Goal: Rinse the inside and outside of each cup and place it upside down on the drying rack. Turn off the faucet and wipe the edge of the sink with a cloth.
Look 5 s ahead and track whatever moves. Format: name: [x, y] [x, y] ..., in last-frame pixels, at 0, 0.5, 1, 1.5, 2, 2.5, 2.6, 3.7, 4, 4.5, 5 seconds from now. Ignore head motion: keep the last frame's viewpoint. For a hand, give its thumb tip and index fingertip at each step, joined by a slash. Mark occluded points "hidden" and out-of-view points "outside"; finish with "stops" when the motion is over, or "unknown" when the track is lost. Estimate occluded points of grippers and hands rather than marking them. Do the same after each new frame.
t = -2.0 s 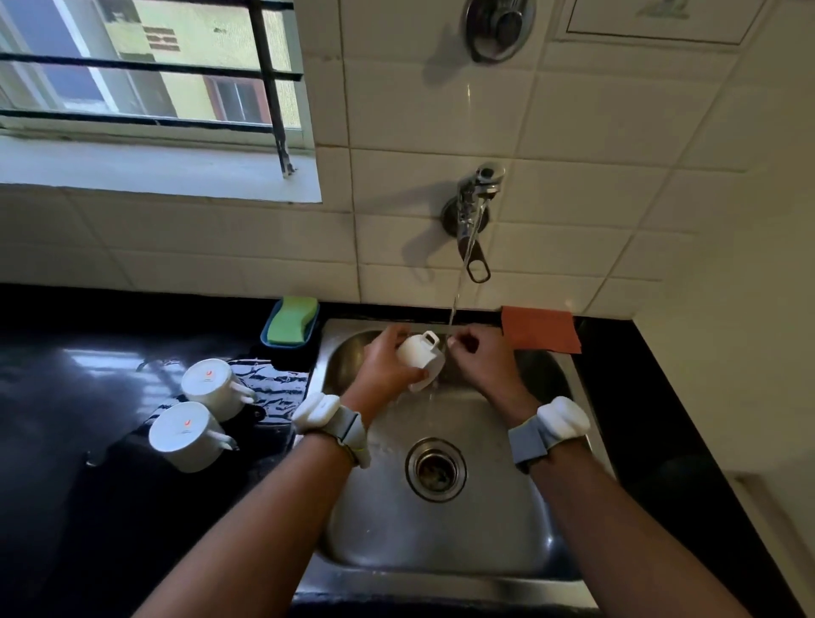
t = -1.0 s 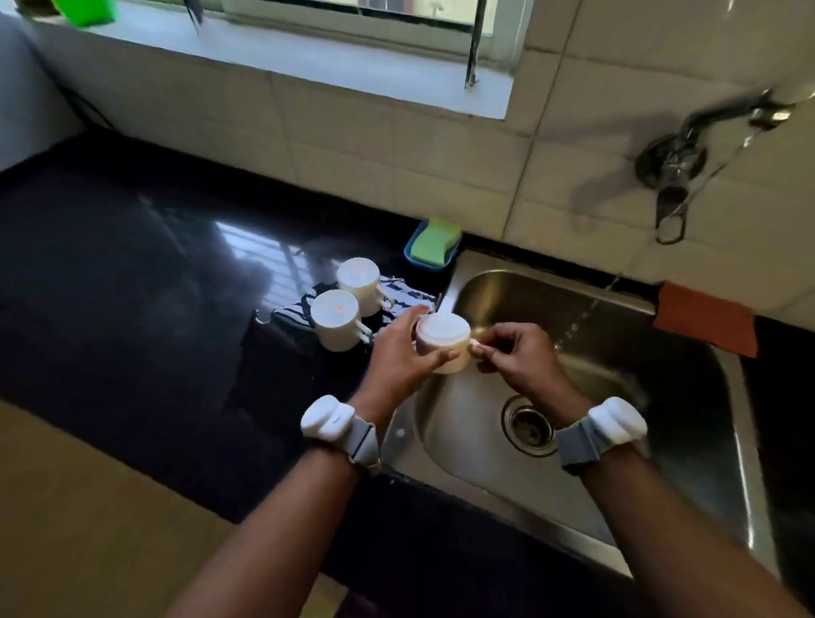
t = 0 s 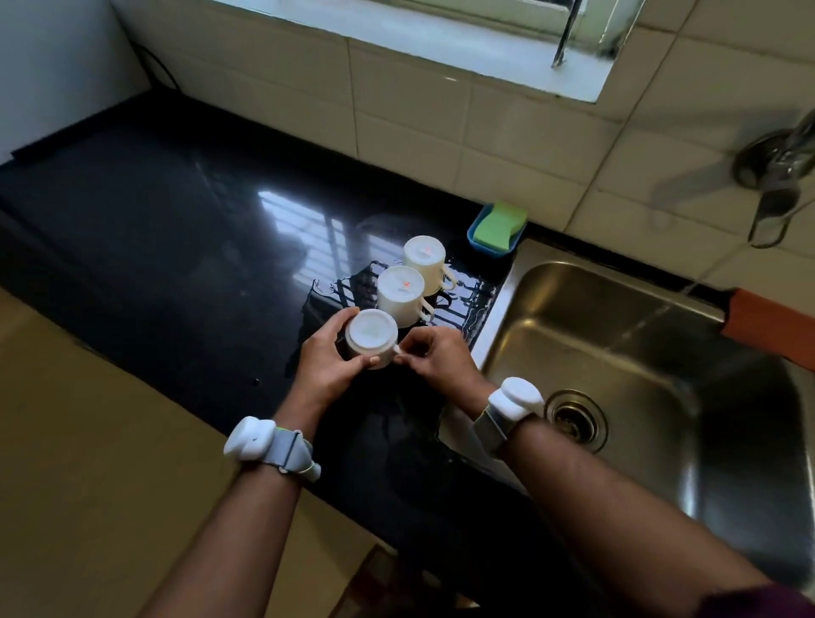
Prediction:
left hand: [377, 360]/[360, 310] [375, 361]/[357, 311] [426, 303]/[412, 272] [651, 283]/[643, 274] [725, 212]/[757, 232] [708, 208]/[732, 239] [715, 199]/[734, 236] [742, 230]/[733, 234] [680, 320]/[676, 318] [710, 306]/[721, 302] [713, 364]/[709, 337]
right hand: [393, 357]/[398, 353] [390, 358]/[395, 352] [449, 345]/[451, 344] [636, 305]/[628, 298] [738, 226]/[755, 225] [723, 263]/[714, 258] [758, 257]/[754, 241] [758, 265]/[752, 232] [694, 330]/[693, 320] [731, 309]/[720, 301] [764, 347]/[761, 324]

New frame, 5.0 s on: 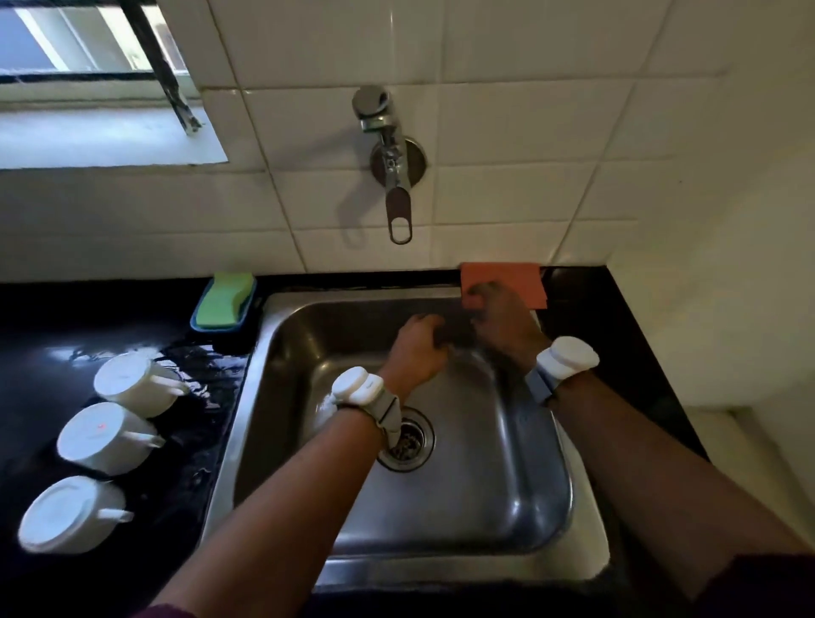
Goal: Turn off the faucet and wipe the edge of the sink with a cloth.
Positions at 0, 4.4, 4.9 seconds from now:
orange-red cloth: [504, 283] [589, 524] [563, 535]
left hand: [448, 348]/[442, 322] [539, 567]/[580, 529] [605, 576]/[597, 552]
right hand: [475, 315]/[470, 294] [572, 570]/[553, 522] unknown

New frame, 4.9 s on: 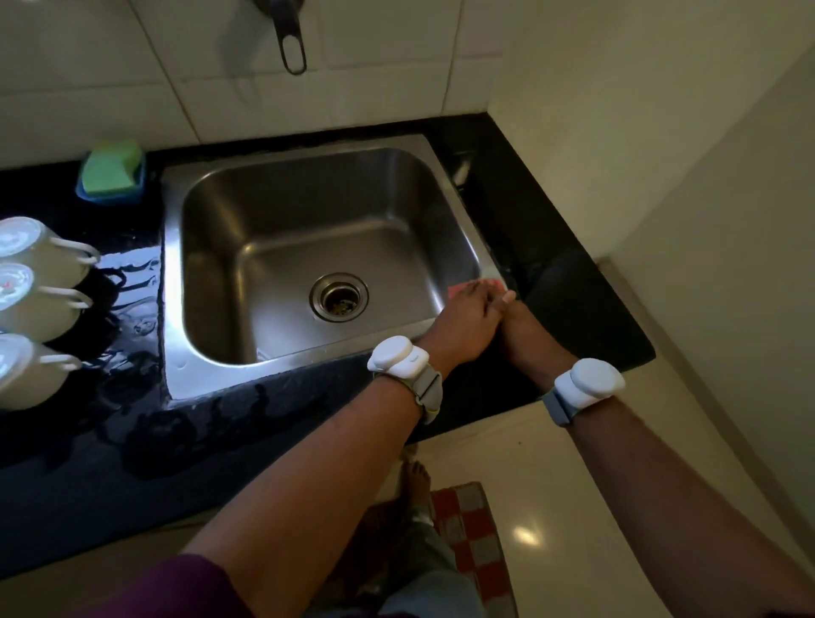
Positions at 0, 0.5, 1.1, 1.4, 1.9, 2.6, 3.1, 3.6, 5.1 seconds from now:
orange-red cloth: [476, 292] [439, 316] [341, 343] [291, 356] [188, 379] [160, 356] [156, 313] [153, 271] [158, 193]
left hand: [505, 291]/[500, 291] [478, 330]/[451, 300] [382, 377]/[344, 326] [330, 389]/[290, 341] [240, 401]/[193, 365] [215, 358]/[178, 338] [218, 304]/[171, 300] [211, 275]/[169, 260] [218, 190]/[170, 185]

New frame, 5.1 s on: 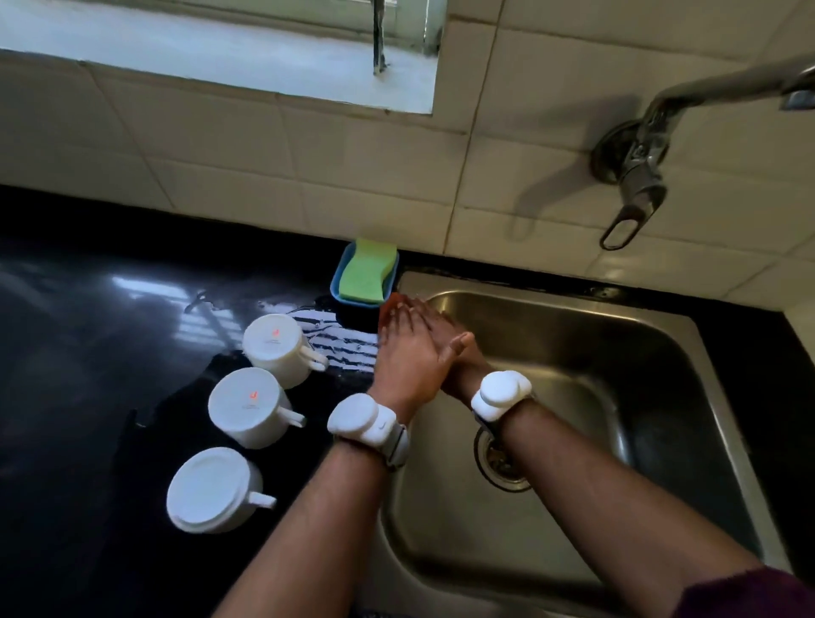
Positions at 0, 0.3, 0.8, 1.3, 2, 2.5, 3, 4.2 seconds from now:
orange-red cloth: [396, 306] [410, 283] [427, 274] [472, 275] [554, 285] [633, 309] [665, 349] [674, 422]
left hand: [461, 332]/[408, 299] [469, 306]/[422, 279] [481, 293]/[446, 271] [528, 300]/[487, 273] [604, 314]/[574, 284] [658, 337]/[620, 316] [616, 360]/[608, 322] [661, 394]/[668, 367]
right hand: [424, 339]/[421, 308] [427, 306]/[419, 275] [445, 308]/[441, 270] [486, 312]/[485, 275] [558, 327]/[563, 287] [630, 338]/[646, 303] [686, 376]/[675, 347] [689, 404]/[682, 382]

